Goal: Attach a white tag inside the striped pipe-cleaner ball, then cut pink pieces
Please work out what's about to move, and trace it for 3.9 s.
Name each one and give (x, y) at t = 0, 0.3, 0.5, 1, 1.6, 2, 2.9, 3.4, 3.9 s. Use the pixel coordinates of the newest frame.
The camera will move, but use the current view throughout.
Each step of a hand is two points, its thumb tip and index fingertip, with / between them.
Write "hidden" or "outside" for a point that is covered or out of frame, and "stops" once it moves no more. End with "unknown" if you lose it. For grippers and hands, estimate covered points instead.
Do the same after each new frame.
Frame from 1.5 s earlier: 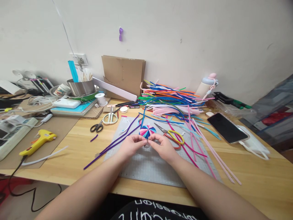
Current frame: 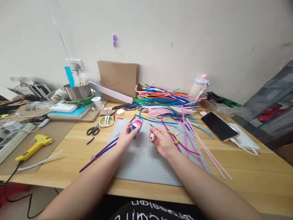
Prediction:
striped pipe-cleaner ball: (137, 126) (138, 134) (138, 136) (143, 142) (142, 140) (141, 142) stops
small white tag with wire: (152, 137) (150, 139) (149, 140) (147, 141) (146, 143) (144, 146) (142, 143) (144, 144) (144, 144)
left hand: (139, 129)/(138, 124) (133, 130)/(140, 132) (135, 131)/(142, 133) (141, 136)/(145, 138) (138, 134)/(142, 134) (141, 141)/(141, 137) (140, 139)/(140, 137) stops
right hand: (152, 129)/(150, 131) (148, 132)/(147, 133) (146, 135)/(147, 135) (144, 144)/(144, 144) (146, 135)/(143, 134) (145, 138)/(142, 132) (143, 146)/(144, 139) (144, 146)/(143, 142) (145, 147)/(145, 143)

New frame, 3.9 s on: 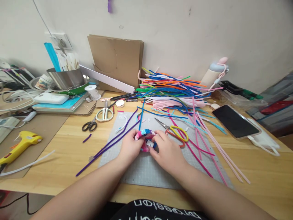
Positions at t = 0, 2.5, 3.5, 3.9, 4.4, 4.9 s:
striped pipe-cleaner ball: (146, 140) (145, 129) (149, 136) (149, 135) (150, 134) (154, 136)
left hand: (145, 137)/(145, 136) (130, 121)/(108, 126) (146, 136)/(140, 131) (146, 136)/(140, 131) (147, 138)/(142, 131) (142, 140)/(133, 148)
right hand: (152, 147)/(152, 142) (153, 148)/(148, 145) (153, 142)/(155, 141) (153, 142)/(155, 141) (152, 143)/(153, 136) (155, 149)/(155, 136)

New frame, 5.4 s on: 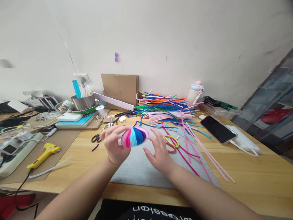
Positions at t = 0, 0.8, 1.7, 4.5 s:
striped pipe-cleaner ball: (135, 137) (144, 142) (142, 152) (138, 151)
small white tag with wire: hidden (147, 148) (148, 155) (142, 150)
left hand: (131, 138)/(119, 138) (142, 141)/(136, 139) (140, 160)/(142, 146) unknown
right hand: (147, 149)/(146, 138) (147, 149)/(148, 147) (146, 157)/(145, 153) (143, 150)/(142, 151)

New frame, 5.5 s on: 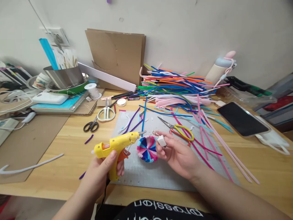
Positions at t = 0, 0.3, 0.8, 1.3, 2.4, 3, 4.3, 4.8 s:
small white tag with wire: (162, 141) (162, 143) (160, 146) (159, 147) (159, 148) (159, 148) (161, 144) (161, 141)
yellow hot glue gun: (117, 147) (122, 147) (123, 153) (123, 153) (122, 154) (121, 154) (121, 159) (78, 148)
left hand: (117, 150)/(127, 153) (120, 151)/(127, 153) (121, 157)/(128, 157) (121, 156)/(127, 158) (120, 157)/(126, 163) (120, 156)/(125, 161) (118, 160)/(124, 166) unknown
right hand: (164, 138)/(156, 135) (164, 140)/(157, 137) (163, 144)/(154, 139) (162, 145)/(152, 140) (162, 147)/(153, 141) (162, 147)/(152, 140) (163, 141)/(156, 139) (163, 138)/(155, 135)

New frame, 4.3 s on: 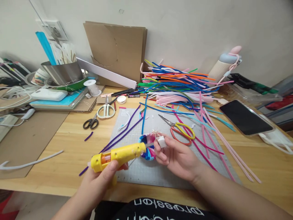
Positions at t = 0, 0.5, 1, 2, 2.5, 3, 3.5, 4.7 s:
striped pipe-cleaner ball: (148, 149) (148, 149) (148, 149) (145, 143) (147, 144) (148, 145) (148, 145) (146, 145)
small white tag with wire: (162, 142) (161, 139) (164, 135) (156, 144) (153, 151) hidden hidden (153, 155)
yellow hot glue gun: (119, 157) (74, 144) (41, 135) (74, 127) stops
right hand: (163, 139)/(156, 137) (163, 136)/(156, 133) (166, 132)/(159, 128) (156, 143)/(148, 142) (155, 153)/(145, 151) (153, 157)/(147, 156) (152, 158)/(146, 156) (155, 142)/(147, 136)

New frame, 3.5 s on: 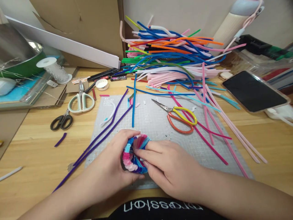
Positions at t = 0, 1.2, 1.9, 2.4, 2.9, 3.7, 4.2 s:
striped pipe-cleaner ball: (136, 154) (135, 155) (134, 160) (135, 161) (135, 162) (135, 161) (131, 154)
small white tag with wire: hidden (146, 159) (143, 165) (145, 165) (145, 166) (146, 162) (142, 151)
left hand: (142, 168)/(142, 135) (139, 152)/(141, 142) (139, 155)/(140, 148) (141, 157)/(141, 154) (140, 155)/(139, 159) (134, 156)/(136, 158) (130, 148)/(132, 153)
right hand: (146, 164)/(137, 160) (147, 142)/(137, 134) (145, 148)/(134, 136) (145, 149)/(134, 138) (144, 152)/(132, 141) (143, 151)/(134, 139) (141, 157)/(139, 135)

